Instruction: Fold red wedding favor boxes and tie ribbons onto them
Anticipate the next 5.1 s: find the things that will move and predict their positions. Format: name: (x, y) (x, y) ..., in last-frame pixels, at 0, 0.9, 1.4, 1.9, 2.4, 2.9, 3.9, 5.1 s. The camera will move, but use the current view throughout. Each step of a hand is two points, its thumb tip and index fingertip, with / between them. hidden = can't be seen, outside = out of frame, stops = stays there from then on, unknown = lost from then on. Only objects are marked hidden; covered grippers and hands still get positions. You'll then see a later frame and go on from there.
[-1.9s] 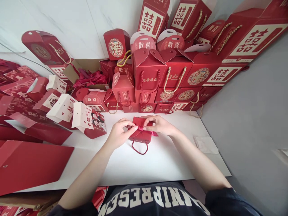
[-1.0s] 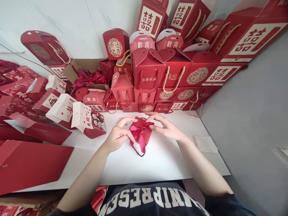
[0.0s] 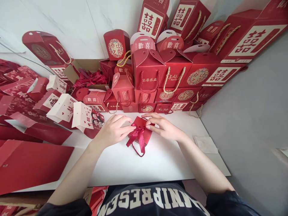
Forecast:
left hand: (130, 129)/(135, 129) (133, 126)/(140, 128) (142, 130)/(134, 128) (142, 133)/(138, 127) (140, 124)/(137, 127) (143, 125)/(136, 127) (144, 130)/(135, 127) (139, 125)/(131, 128)
right hand: (148, 127)/(148, 131) (147, 126)/(149, 131) (146, 125)/(151, 131) (149, 124)/(152, 130) (151, 124)/(154, 135) (152, 141)/(154, 148) (150, 121)/(150, 128) (154, 124)/(156, 134)

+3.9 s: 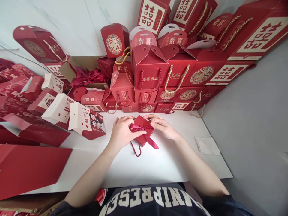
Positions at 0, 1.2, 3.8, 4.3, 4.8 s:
red gift box with satin bow: (142, 130) (142, 130) (163, 133) (172, 136) (187, 172)
plain red flap-top box: hidden hidden hidden (111, 163) (161, 126)
left hand: (144, 132)/(135, 128) (139, 126)/(131, 129) unknown
right hand: (151, 122)/(151, 130) (155, 126)/(157, 135) (169, 146)/(184, 116) (185, 151)/(202, 115) (205, 197)/(209, 131)

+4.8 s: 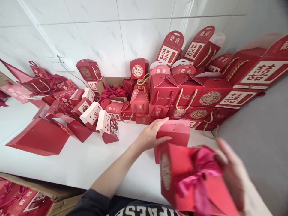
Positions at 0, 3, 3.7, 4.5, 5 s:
plain red flap-top box: (172, 137) (173, 119) stops
plain red tapered box: hidden (183, 145) (200, 132) (197, 121) (197, 121)
white and red cartoon couple box: (108, 127) (120, 132) (146, 127) (149, 122) (149, 122)
left hand: (171, 139)/(168, 117) (113, 133)/(108, 131) (141, 124)/(138, 126) (109, 95)/(109, 95) (108, 93)/(108, 92)
right hand: (214, 208)/(217, 145) (204, 157)/(202, 158) (215, 135)/(217, 136) (211, 135)/(211, 135) (209, 137)/(209, 136)

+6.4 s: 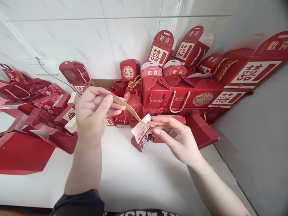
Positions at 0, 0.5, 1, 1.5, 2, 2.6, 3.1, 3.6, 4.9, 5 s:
white and red cartoon couple box: (142, 134) (142, 134) (142, 134) (142, 134) (142, 134) (142, 134) (143, 132) (143, 143) (142, 149) (142, 149)
gold handle strap: (130, 109) (129, 112) (147, 123) (149, 121) (149, 123) (159, 148) (168, 171) (139, 164) (135, 162) (136, 164)
left hand: (113, 96)/(109, 95) (126, 112)/(121, 96) (141, 126)/(149, 120) (144, 126)/(152, 120) (143, 125)/(150, 122) (148, 137)/(153, 139) (142, 133)/(142, 120) (140, 141)/(143, 135) (139, 142)/(144, 142) (140, 142)/(144, 142)
right hand: (156, 133)/(153, 120) (155, 128)/(152, 123) (152, 125)/(152, 126) (150, 123)/(149, 126) (150, 127)/(150, 133) (154, 144)/(151, 140) (158, 143)/(157, 141) (147, 146)/(146, 146) stops

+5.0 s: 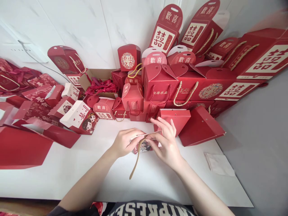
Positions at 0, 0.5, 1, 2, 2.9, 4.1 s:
white and red cartoon couple box: (143, 144) (146, 143) (146, 143) (145, 146) (147, 150) (150, 152)
gold handle strap: (137, 159) (146, 161) (141, 154) (143, 165) (156, 127) (155, 144)
left hand: (141, 137)/(145, 137) (141, 139)/(146, 137) (143, 140)/(146, 138) (146, 144)/(146, 141) (147, 144)/(144, 143) (150, 150)/(146, 147)
right hand: (149, 139)/(148, 140) (150, 138)/(148, 138) (150, 140)/(149, 138) (150, 142)/(151, 143) (163, 129)/(153, 121) (150, 143)/(148, 144)

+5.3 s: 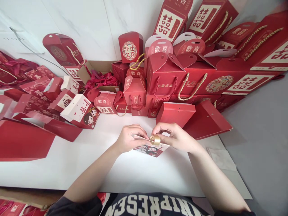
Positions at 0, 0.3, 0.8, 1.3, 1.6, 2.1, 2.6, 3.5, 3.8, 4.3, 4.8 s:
white and red cartoon couple box: (152, 148) (152, 148) (153, 150) (150, 145) (148, 132) (145, 137) (146, 137) stops
gold handle strap: (156, 140) (156, 141) (152, 149) (150, 136) (144, 128) (140, 121) (143, 121) (148, 124) stops
left hand: (152, 144)/(148, 140) (151, 143)/(148, 140) (150, 146)/(149, 144) (148, 133)/(142, 124) (149, 135)/(150, 127) (141, 127)/(137, 136) (142, 128)/(143, 132) (143, 130)/(145, 131) (148, 134)/(145, 131) (142, 129)/(143, 132) (147, 131)/(147, 131)
right hand: (155, 137)/(154, 139) (156, 138)/(154, 140) (155, 143)/(153, 142) (153, 136)/(154, 137) (153, 128)/(151, 129) (147, 128)/(146, 127) (149, 126)/(148, 123) (150, 131)/(152, 127) (151, 131)/(152, 128) (153, 129)/(152, 127) (154, 130)/(144, 124)

